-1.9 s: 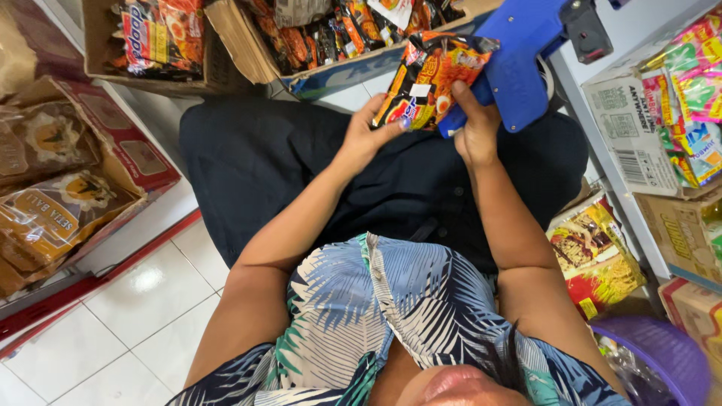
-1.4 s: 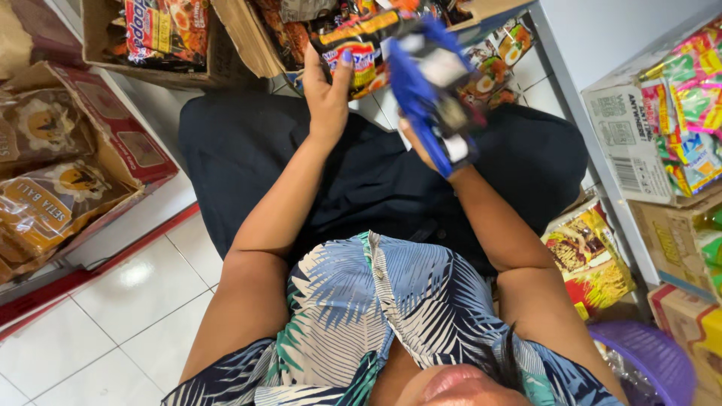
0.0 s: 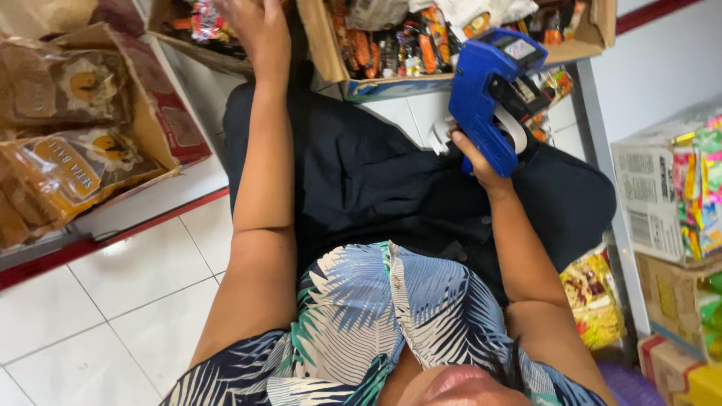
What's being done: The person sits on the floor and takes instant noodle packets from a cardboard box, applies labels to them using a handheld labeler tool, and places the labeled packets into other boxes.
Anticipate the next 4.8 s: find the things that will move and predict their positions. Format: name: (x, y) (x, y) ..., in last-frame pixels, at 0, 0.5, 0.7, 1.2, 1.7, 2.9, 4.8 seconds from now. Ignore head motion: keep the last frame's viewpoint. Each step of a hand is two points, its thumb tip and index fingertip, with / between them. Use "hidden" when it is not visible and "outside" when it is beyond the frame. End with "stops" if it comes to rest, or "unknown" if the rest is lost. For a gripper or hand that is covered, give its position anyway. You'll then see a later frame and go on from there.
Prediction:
blue handheld price labeler: (492, 96) (526, 86) (523, 86) (527, 88) (516, 91) (517, 104) (511, 96)
orange and black noodle packet: (210, 20) (215, 18) (217, 17) (223, 15) stops
orange and black noodle packet: hidden hidden hidden (410, 32) (392, 27) (425, 133) hidden
right hand: (458, 137)/(458, 124) (472, 120)/(481, 100) (471, 126)/(478, 108) (474, 121)/(481, 106) (470, 126)/(472, 112) (461, 149)/(475, 116) (469, 134)/(470, 122)

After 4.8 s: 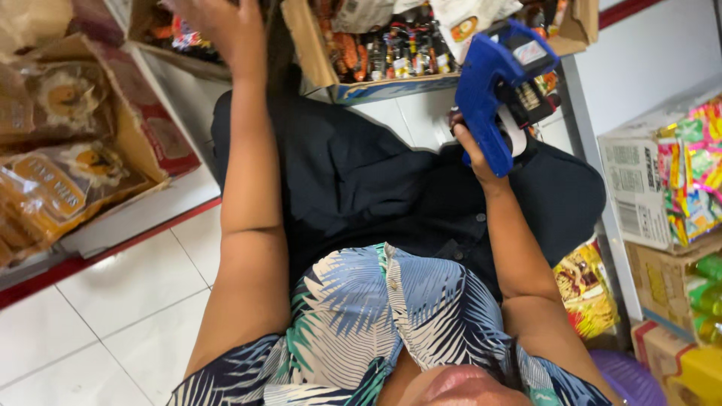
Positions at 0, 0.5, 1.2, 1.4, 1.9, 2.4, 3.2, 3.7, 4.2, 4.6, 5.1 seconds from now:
blue handheld price labeler: (499, 90) (572, 90) (584, 96) (577, 95) (515, 100) (489, 118) (428, 125) (601, 97) (592, 103) (588, 105) (614, 60)
orange and black noodle packet: hidden hidden (399, 11) (396, 25) (395, 60) (401, 69) (357, 51) (372, 99) (407, 102) (424, 112) (426, 115)
left hand: outside (427, 51)/(422, 25) (417, 28)/outside (392, 19)/outside (361, 58)/(373, 50) (374, 66)/(372, 49) (311, 75)/(313, 41) (329, 113)/(334, 94) (383, 98)/(385, 86) (397, 107)/(399, 100) (401, 109)/(404, 96)
right hand: (459, 129)/(460, 117) (498, 116)/(509, 98) (499, 115)/(507, 98) (495, 116)/(502, 101) (461, 129)/(464, 118) (448, 142)/(453, 122) (421, 154)/(432, 127) (539, 98)/(559, 88) unknown

